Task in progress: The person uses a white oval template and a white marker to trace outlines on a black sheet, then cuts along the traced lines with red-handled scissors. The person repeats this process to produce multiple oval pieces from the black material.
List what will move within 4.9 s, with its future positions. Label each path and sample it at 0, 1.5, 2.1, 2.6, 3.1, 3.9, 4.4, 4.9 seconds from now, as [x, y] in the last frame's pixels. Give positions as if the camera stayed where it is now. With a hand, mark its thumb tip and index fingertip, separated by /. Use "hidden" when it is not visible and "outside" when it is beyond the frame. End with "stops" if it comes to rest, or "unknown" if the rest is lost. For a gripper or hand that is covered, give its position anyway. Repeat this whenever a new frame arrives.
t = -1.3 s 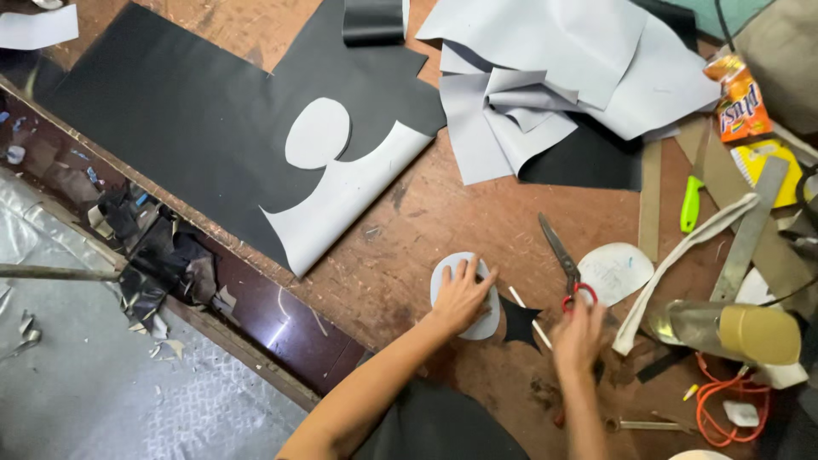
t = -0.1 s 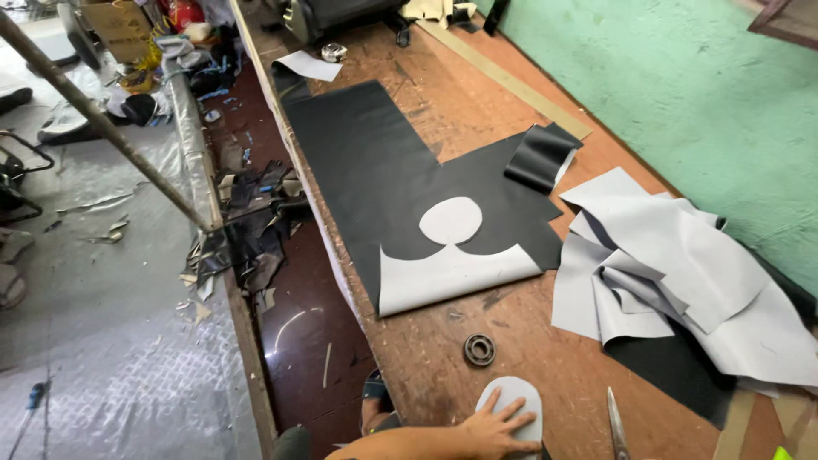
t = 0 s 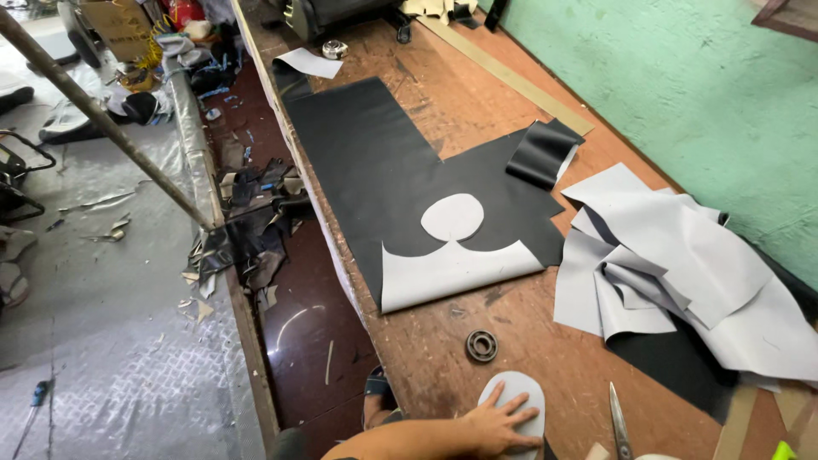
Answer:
white marker: hidden outside [536, 434] outside [525, 433] [510, 399] [571, 402] [538, 389]
small oval piece, black with white back: [513, 413] [451, 394] [433, 388] [444, 390] [440, 360] [440, 360] [440, 360] [441, 346]
small oval piece, black with white back: hidden [513, 418] [500, 426] [508, 415] [508, 415] [508, 415] [508, 415] [502, 390]
left hand: [523, 458]/[557, 446] [440, 393]/[434, 393] [429, 420]/[446, 388] [444, 409]/[454, 387] [468, 439]/[490, 397] [469, 417]/[492, 376] [466, 360]/[473, 329] [446, 341]/[438, 291]
right hand: [545, 425]/[556, 406] outside/[573, 459] [508, 441]/[540, 434] [559, 457]/[538, 446] [501, 419]/[492, 414] [484, 400]/[481, 398] [564, 406]/[540, 389] [512, 398]/[553, 385]

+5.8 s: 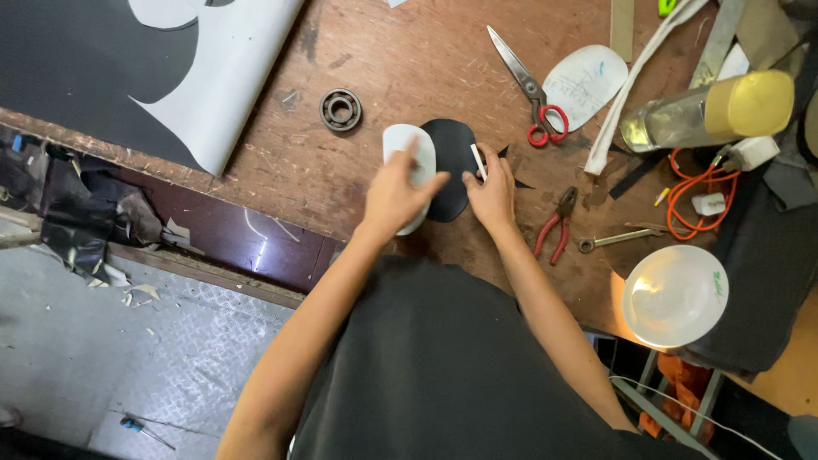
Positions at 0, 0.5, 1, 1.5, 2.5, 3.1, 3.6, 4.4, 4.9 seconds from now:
white marker: [481, 164] [478, 166] [470, 156] [467, 158] [472, 157] [471, 156] [471, 153] [444, 116] [431, 128]
small oval piece, black with white back: [408, 176] [430, 183] [427, 173] [425, 174] [424, 171] [422, 170] [423, 169] [424, 168] [414, 175]
small oval piece, black with white back: [449, 167] [437, 134] [435, 126] hidden hidden hidden hidden hidden hidden
left hand: [437, 177]/[412, 140] [423, 179]/[400, 137] [415, 157]/[398, 137] [406, 147]/[395, 150] [397, 168]/[390, 163] [394, 170]/[384, 166] [395, 164]/[399, 152] [422, 158]/[431, 131] [421, 185]/[413, 126]
right hand: [461, 170]/[479, 134] [456, 170]/[474, 142] [451, 154]/[460, 151] [445, 155]/[457, 161] [451, 155]/[461, 160] [448, 154]/[460, 159] [450, 150]/[459, 155] [435, 124]/[439, 107] [430, 135]/[428, 121]

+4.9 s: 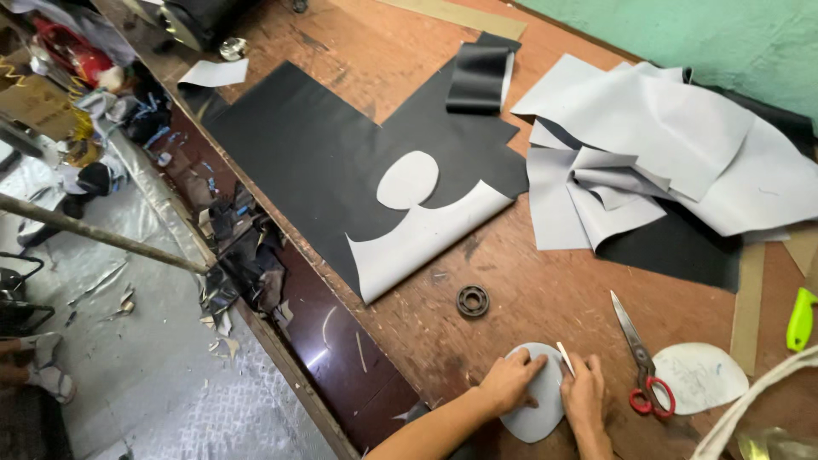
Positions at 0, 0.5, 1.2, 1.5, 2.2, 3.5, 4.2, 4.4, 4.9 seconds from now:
white marker: [566, 360] [560, 354] [563, 375] [562, 374] [566, 367] [585, 365] [590, 367] [592, 368] [617, 372]
right hand: [564, 366]/[565, 353] [547, 354]/[555, 344] [551, 374]/[552, 364] [551, 372]/[550, 364] [555, 362]/[556, 351] [560, 346]/[552, 343] [568, 345]/[560, 341] [568, 346]/[561, 343] [603, 345]/[587, 337]

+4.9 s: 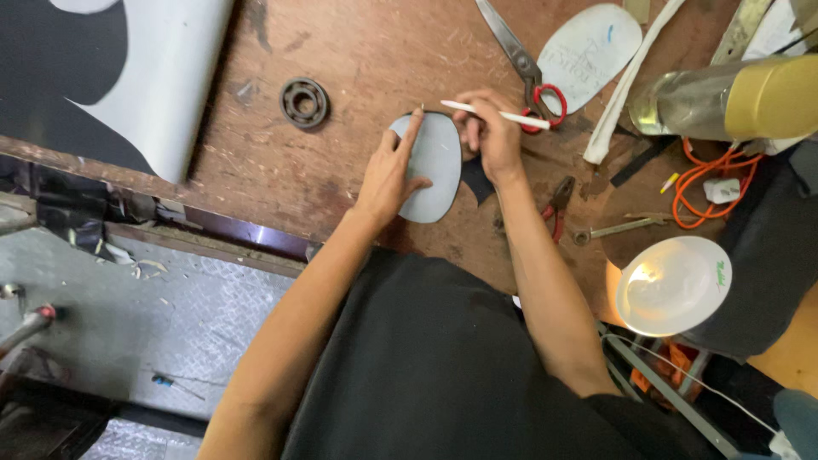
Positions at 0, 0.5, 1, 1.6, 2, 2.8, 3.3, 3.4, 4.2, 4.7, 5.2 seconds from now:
white marker: [496, 114] [468, 126] [447, 108] [446, 100] [364, 43] [298, 92] [235, 41] [239, 43] [382, 147] [382, 185] [417, 187]
small oval piece, black with white back: [426, 166] [427, 161] [420, 154] [429, 149] [374, 103] [103, 28] [100, 33] [104, 35] [191, 105] [213, 117] [240, 132]
large black sheet with white back: [51, 64] [51, 64] [51, 64] outside outside outside outside outside outside stops
metal ball bearing: [304, 102] [304, 102] [304, 102] [304, 102] hidden hidden hidden hidden [401, 130] [387, 151] [387, 151]
left hand: [428, 189]/[420, 111] [428, 183]/[417, 102] [418, 155]/[410, 97] [122, 48]/[60, 2] [164, 158]/[193, 130] [11, 5]/outside [6, 4]/outside [10, 7]/outside [108, 94]/[120, 66] [161, 128]/[129, 33] [199, 153]/[185, 58]
right hand: [472, 87]/[453, 86] [445, 121]/[452, 99] [426, 126]/[444, 104] [424, 110]/[442, 98] [332, 76]/[346, 59] [275, 89]/[294, 59] [215, 75]/[246, 38] [218, 72]/[249, 36] [333, 145]/[408, 108] [367, 150]/[422, 133] [400, 171]/[434, 163]

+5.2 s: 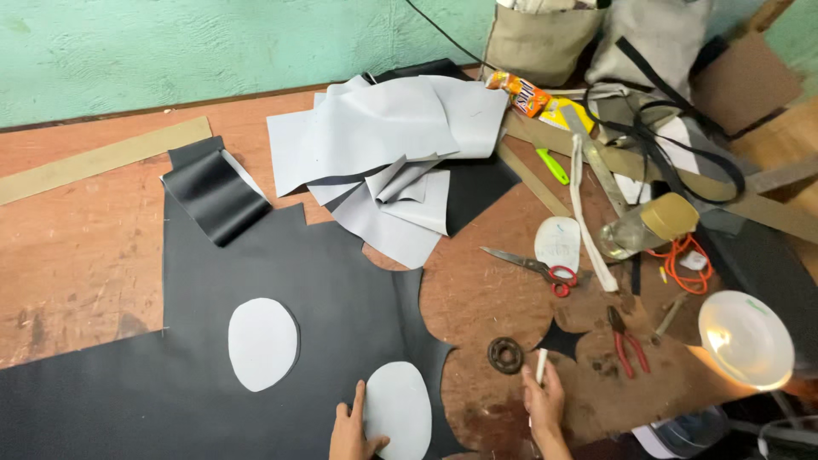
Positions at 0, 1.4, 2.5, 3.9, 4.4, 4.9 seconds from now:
white marker: [539, 373] [448, 366] [352, 420] [463, 394] [459, 386] [460, 387]
large white oval piece: [262, 344] [262, 344] [271, 367] [380, 328] [388, 328] [388, 330]
left hand: [385, 442]/[361, 379] [375, 439]/[351, 396] [295, 388]/[292, 384] [379, 366]/[366, 331] [385, 368]/[373, 331] [384, 371]/[372, 334]
right hand: [525, 369]/[536, 352] [449, 370]/[445, 352] [351, 422]/[349, 410] [462, 398]/[463, 383] [462, 395]/[461, 374] [463, 396]/[461, 375]

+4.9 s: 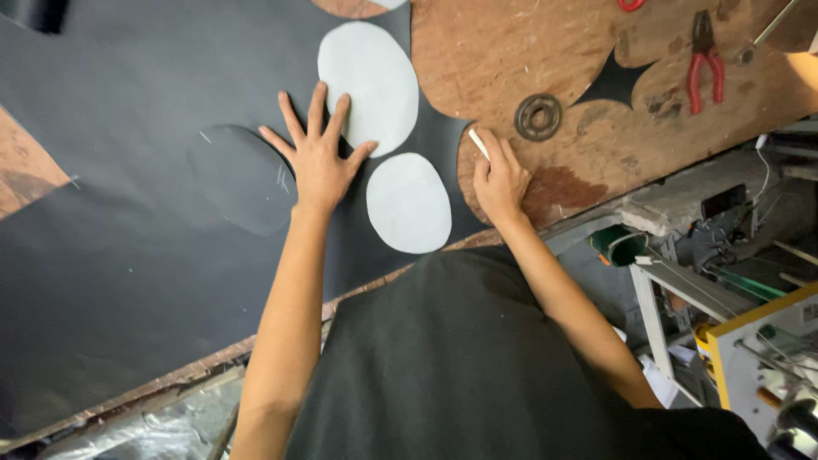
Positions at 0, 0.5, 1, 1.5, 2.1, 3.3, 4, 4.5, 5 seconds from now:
white marker: [481, 146] [480, 145] [481, 145] [474, 119] [424, 105] [461, 102] [438, 170] [458, 165] [465, 155]
small oval piece, black with white back: [409, 203] [409, 203] [409, 203] [409, 203] [409, 203] [409, 203] [413, 200] [423, 193] [428, 185]
left hand: [378, 148]/[348, 99] [374, 154]/[343, 105] [371, 155]/[352, 118] [366, 146]/[337, 104] [367, 143]/[337, 100] [297, 187]/[290, 172] [399, 214]/[370, 182] [392, 238]/[388, 202] [413, 216]/[385, 193]
right hand: [485, 156]/[482, 130] [486, 156]/[482, 129] [486, 155]/[482, 129] [468, 124]/[470, 100] [414, 126]/[419, 84] [447, 110]/[451, 88] [429, 194]/[439, 171] [442, 175]/[446, 176] [447, 168]/[450, 169]

